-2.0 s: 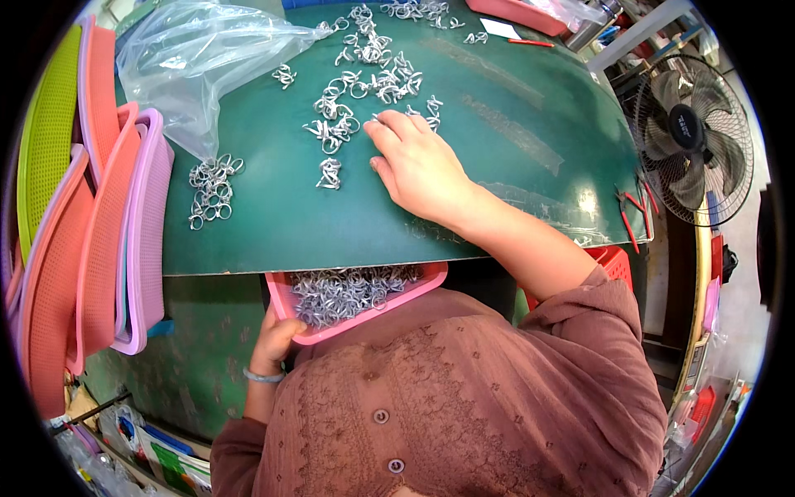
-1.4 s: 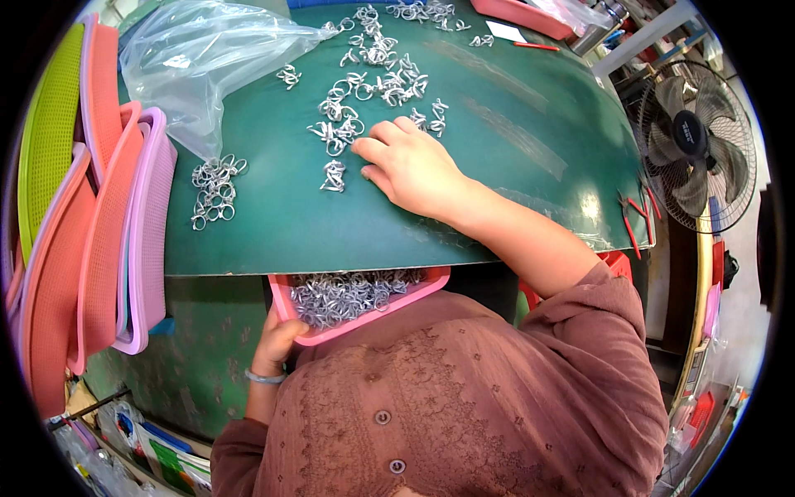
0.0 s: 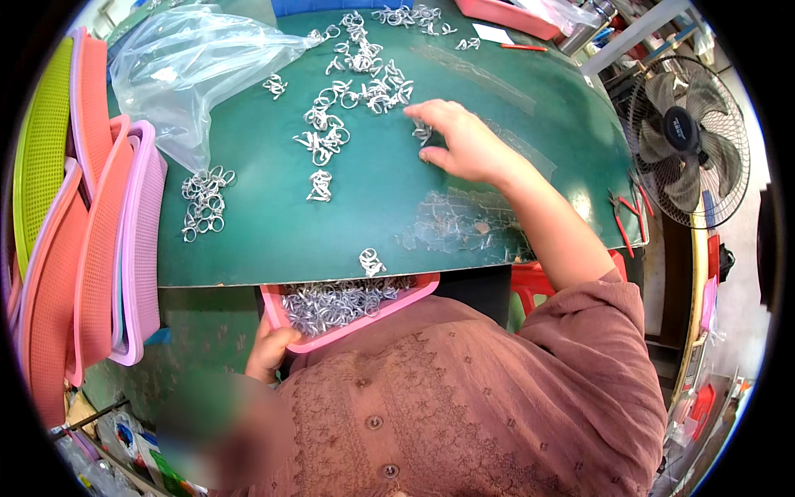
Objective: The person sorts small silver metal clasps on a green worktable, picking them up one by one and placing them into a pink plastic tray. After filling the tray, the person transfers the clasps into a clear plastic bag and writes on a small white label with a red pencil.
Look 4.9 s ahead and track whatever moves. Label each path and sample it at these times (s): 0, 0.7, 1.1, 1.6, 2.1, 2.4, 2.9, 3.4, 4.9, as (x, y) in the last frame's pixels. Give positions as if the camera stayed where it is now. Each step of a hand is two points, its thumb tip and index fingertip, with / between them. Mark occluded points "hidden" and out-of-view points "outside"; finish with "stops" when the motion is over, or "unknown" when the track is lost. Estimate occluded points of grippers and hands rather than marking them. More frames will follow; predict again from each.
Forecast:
small bunch of silver clasps: (320, 186) (323, 186) (364, 160) (391, 169) (399, 154) (393, 152) (412, 160) (419, 154) (427, 145)
right hand: (425, 148)/(411, 115) (338, 187)/(325, 173) (376, 173)/(381, 166) (419, 168)/(407, 156) (403, 168)/(401, 157) (405, 150)/(396, 156) (417, 144)/(413, 138) (433, 159)/(417, 141) (438, 125)/(424, 131)

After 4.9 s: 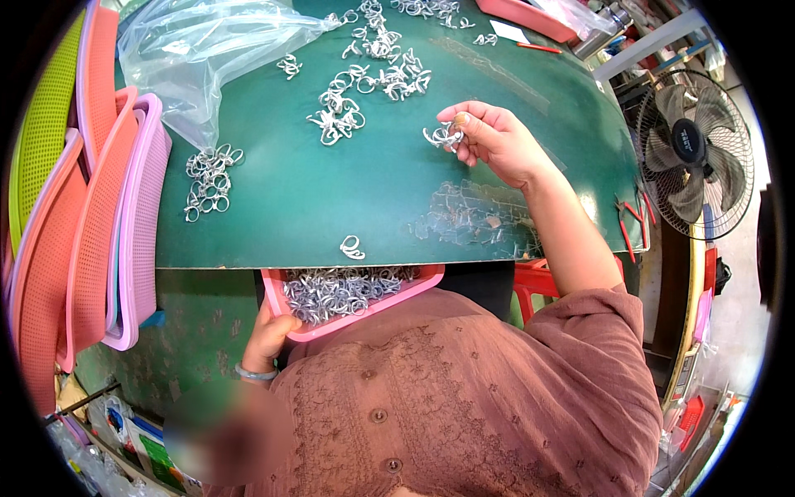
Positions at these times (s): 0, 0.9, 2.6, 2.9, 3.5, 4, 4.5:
small bunch of silver clasps: (443, 135) (438, 130) (354, 249) stops
small bunch of silver clasps: hidden hidden (348, 122) (358, 120) (368, 124) (382, 135) (355, 209)
right hand: (455, 116)/(440, 121) (455, 118)/(432, 121) (377, 152)/(369, 129) (374, 127)/(376, 123) (378, 137)/(369, 101) (399, 149)/(385, 115) (362, 221)/(346, 184)

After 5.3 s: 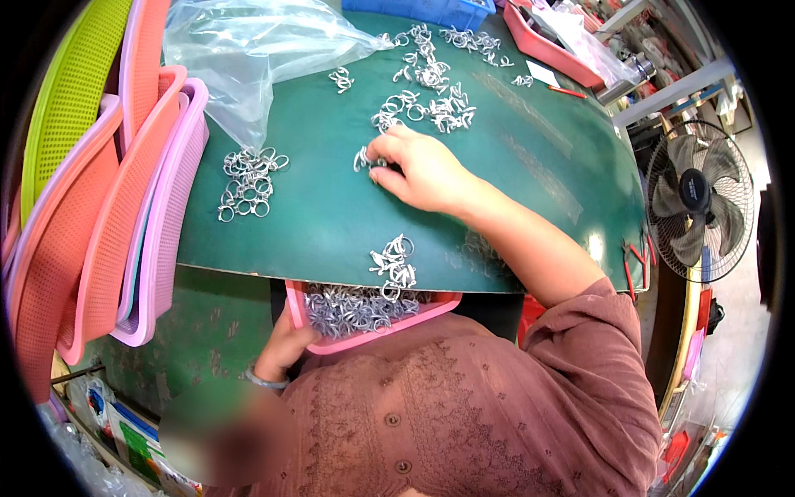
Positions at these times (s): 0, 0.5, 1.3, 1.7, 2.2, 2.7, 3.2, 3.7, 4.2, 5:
pink plastic tray: (366, 314) (366, 314) (367, 313) (367, 314) (367, 313) (363, 309) (363, 308) (347, 315) (318, 334) (332, 323)
silver metal clasp: (363, 158) (368, 244) (368, 244) (368, 244) (368, 244) hidden hidden hidden hidden hidden
pile of silver clasps: (450, 109) (450, 109) (450, 109) (450, 109) (450, 109) (450, 109) (450, 109) (450, 109) (450, 109) (425, 123)
left hand: (314, 335)/(310, 288) (315, 337)/(310, 289) (315, 336)/(309, 287) (316, 335)/(309, 284) (316, 337)/(309, 284) (316, 342)/(311, 292) (313, 349)/(309, 301) (306, 337)/(304, 301) (302, 338)/(301, 311) (306, 333)/(302, 296)
right hand: (378, 180)/(375, 163) (388, 141)/(401, 124) (395, 143)/(400, 135) (379, 159)/(390, 129) (350, 190)/(343, 171) (369, 302)/(354, 274) (392, 304)/(382, 283) (488, 63)/(502, 46) (455, 85)/(445, 65) (407, 123)/(396, 92)

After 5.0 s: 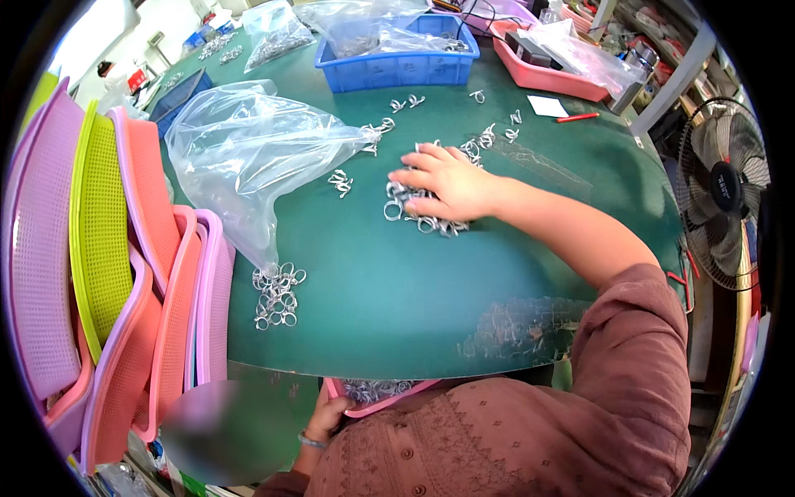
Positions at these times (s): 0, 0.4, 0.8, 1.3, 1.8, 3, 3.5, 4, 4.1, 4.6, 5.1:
pink plastic tray: (375, 393) (385, 386) (388, 381) (399, 377) (405, 375) (403, 377) stops
pile of silver clasps: (431, 205) (445, 232) (448, 221) (470, 225) (458, 218) (461, 230) stops
right hand: (411, 211)/(396, 178) (422, 254)/(395, 203) (362, 233)/(345, 198) (466, 285)/(451, 229) (446, 290)/(428, 242) (482, 302)/(461, 261) (531, 302)/(525, 284) (487, 324)/(490, 281) (488, 323)/(491, 280) (471, 328)/(462, 295) (467, 294)/(464, 264)

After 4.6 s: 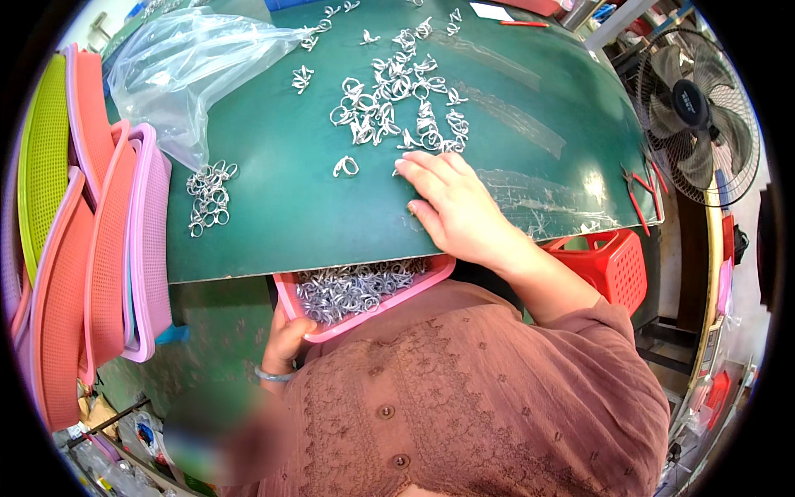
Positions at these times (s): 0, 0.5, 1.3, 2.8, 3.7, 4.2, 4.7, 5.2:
silver metal clasp: (345, 166) (345, 166) (335, 269) hidden hidden hidden hidden hidden
bunch of silver ring clasps: hidden hidden hidden (341, 108) (341, 108) (343, 113) (312, 154) (307, 193)
right hand: (418, 206)/(403, 167) (409, 167)/(402, 135) (363, 222)/(339, 188) (376, 228)/(351, 218) (348, 172)/(332, 152) (361, 118)/(334, 95) (347, 145)/(300, 125) (373, 111)/(338, 94)

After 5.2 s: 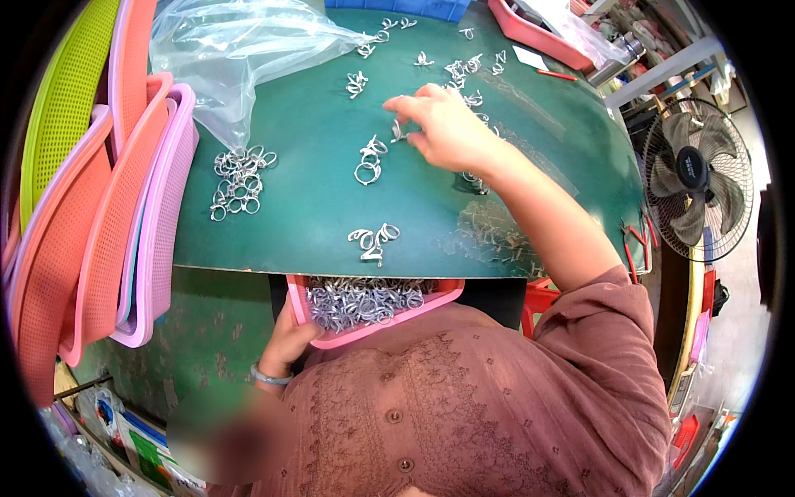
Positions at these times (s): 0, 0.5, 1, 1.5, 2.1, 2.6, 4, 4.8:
pink plastic tray: (368, 307) (366, 307) (367, 307) (367, 307) (369, 306) (342, 311) (364, 302) (364, 304)
pair of silver clasps: (356, 84) (356, 84) (356, 90) (346, 162) (346, 162) hidden hidden hidden
small bunch of silver clasps: hidden hidden hidden hidden hidden (488, 178) (477, 201) (425, 215)
right hand: (419, 132)/(390, 108) (397, 143)/(363, 131) (369, 113)/(346, 80) (375, 77)/(366, 63) (331, 127)/(329, 118) (355, 301)/(347, 278) (492, 216)/(483, 181) (500, 180)/(504, 155)

